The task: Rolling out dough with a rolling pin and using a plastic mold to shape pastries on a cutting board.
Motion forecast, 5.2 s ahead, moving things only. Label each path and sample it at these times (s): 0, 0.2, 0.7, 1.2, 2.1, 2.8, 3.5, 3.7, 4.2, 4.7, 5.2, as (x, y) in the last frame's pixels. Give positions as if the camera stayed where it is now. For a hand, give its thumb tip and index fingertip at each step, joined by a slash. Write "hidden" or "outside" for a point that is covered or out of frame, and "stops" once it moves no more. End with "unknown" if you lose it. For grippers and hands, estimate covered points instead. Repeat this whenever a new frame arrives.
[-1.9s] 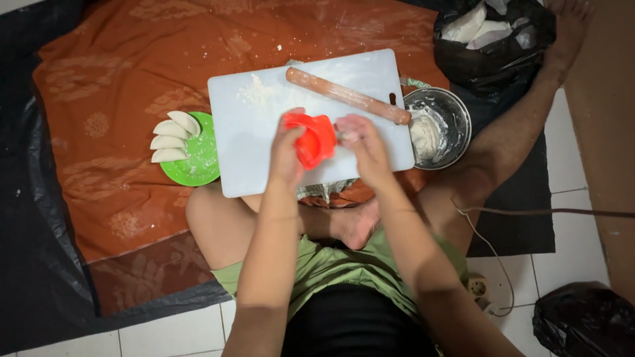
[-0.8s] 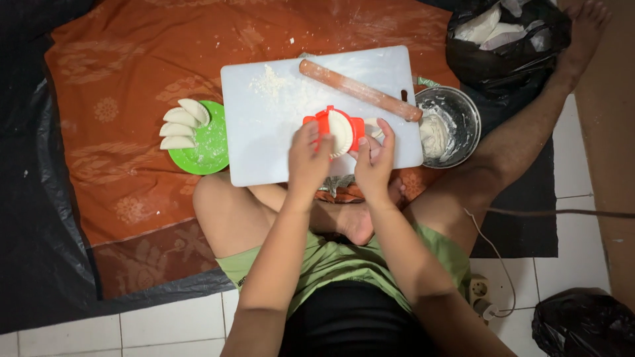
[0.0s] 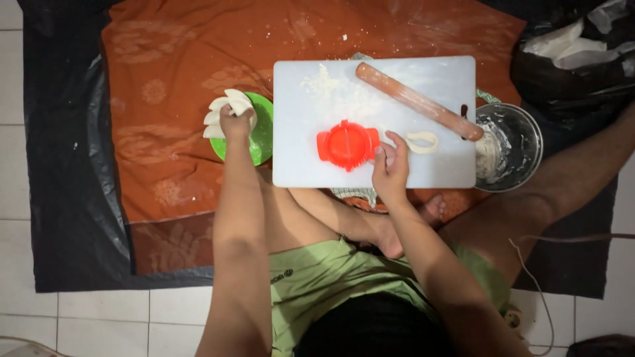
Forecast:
red plastic pastry mold: (347, 145) (347, 145) (347, 145) (341, 148) (324, 78) stops
half-moon white pastry: (241, 105) (248, 98) (246, 97) (264, 95) stops
white dough scrap: (423, 143) (423, 143) (423, 143) (423, 143) (423, 143) (433, 144) (437, 140) stops
left hand: (250, 105)/(231, 102) (257, 102)/(240, 98) (248, 104)/(237, 96) (297, 124)/(282, 115) (402, 132)/(402, 112) (446, 147)/(439, 138) (442, 142)/(437, 137) stops
right hand: (381, 147)/(390, 131) (377, 145)/(384, 128) (365, 141)/(373, 123) (382, 142)/(395, 120) (465, 129)/(462, 128) (487, 153)/(498, 137) (482, 147)/(487, 141) (483, 145)/(487, 142) (502, 143)/(508, 135) (501, 143)/(503, 127) (487, 143)/(492, 134)

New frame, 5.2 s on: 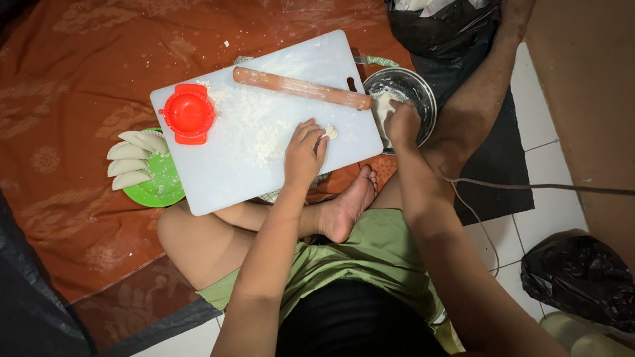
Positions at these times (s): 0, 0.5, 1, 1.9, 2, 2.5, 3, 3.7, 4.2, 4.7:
white dough scrap: (329, 132) (330, 132) (329, 133) (328, 131) (327, 130) (326, 133) (320, 133) (306, 121) (281, 131) (269, 148)
small pinch of white dough: hidden hidden hidden hidden hidden (407, 108) (355, 120) hidden hidden hidden
left hand: (328, 136)/(324, 131) (328, 136)/(324, 132) (328, 137)/(323, 133) (326, 135)/(322, 132) (325, 135)/(322, 132) (326, 139)/(322, 130) (295, 142)/(297, 112) (267, 137)/(276, 114) (284, 116)/(284, 108) (278, 134)/(265, 130)
right hand: (389, 114)/(391, 104) (397, 115)/(394, 100) (387, 119)/(392, 106) (384, 120)/(392, 107) (388, 117)/(391, 106) (395, 106)/(402, 98) (347, 121)/(347, 108) (317, 122)/(313, 113) (296, 138)/(300, 121) (285, 140)/(286, 122)

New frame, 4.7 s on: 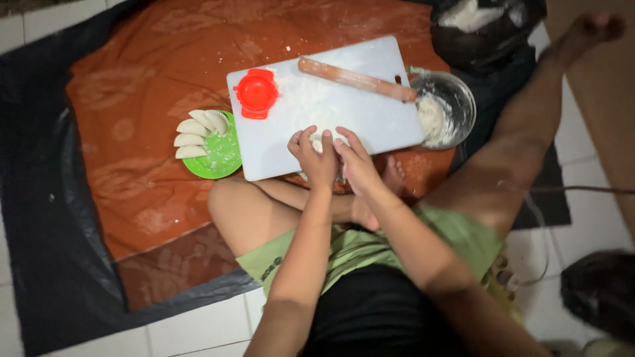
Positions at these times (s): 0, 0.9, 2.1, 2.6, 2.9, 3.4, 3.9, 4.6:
white dough scrap: (321, 142) (304, 133) (310, 126) (348, 121) (342, 121) (300, 132) (354, 120) (282, 135)
left hand: (330, 132)/(318, 128) (272, 111)/(309, 128) (291, 102)/(305, 111) (295, 108)/(315, 109) (316, 112)/(324, 103) (284, 104)/(300, 115) (291, 111)/(321, 106) (262, 114)/(285, 129)
right hand: (336, 137)/(337, 124) (321, 126)/(306, 106) (341, 117)/(326, 100) (332, 109)/(340, 128) (363, 95)/(345, 105) (350, 115)/(344, 92) (335, 106)/(339, 127) (324, 121)/(309, 110)

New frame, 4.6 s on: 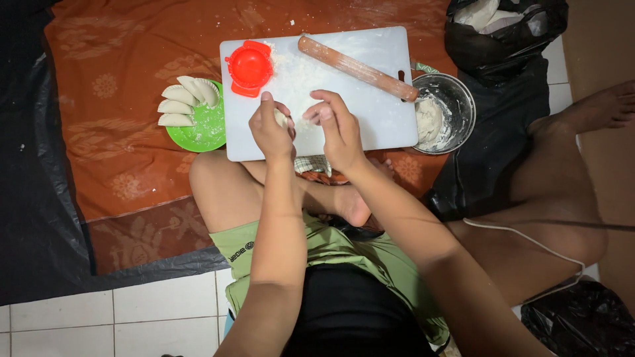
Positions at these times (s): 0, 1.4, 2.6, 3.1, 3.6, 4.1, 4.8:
white dough scrap: (282, 119) (306, 121) (313, 135) (290, 133) (308, 128) (316, 119) (304, 131)
left hand: (262, 95)/(285, 113) (271, 98)/(314, 100) (298, 102)/(317, 94) (275, 109)/(287, 90) (290, 100)/(296, 88) (293, 98)/(293, 85) (267, 109)/(277, 91)
right hand: (327, 108)/(311, 94) (308, 127)/(304, 106) (311, 135)/(310, 124) (313, 123)/(313, 116) (318, 111)/(313, 103) (312, 128)/(311, 112) (313, 122)/(316, 94)

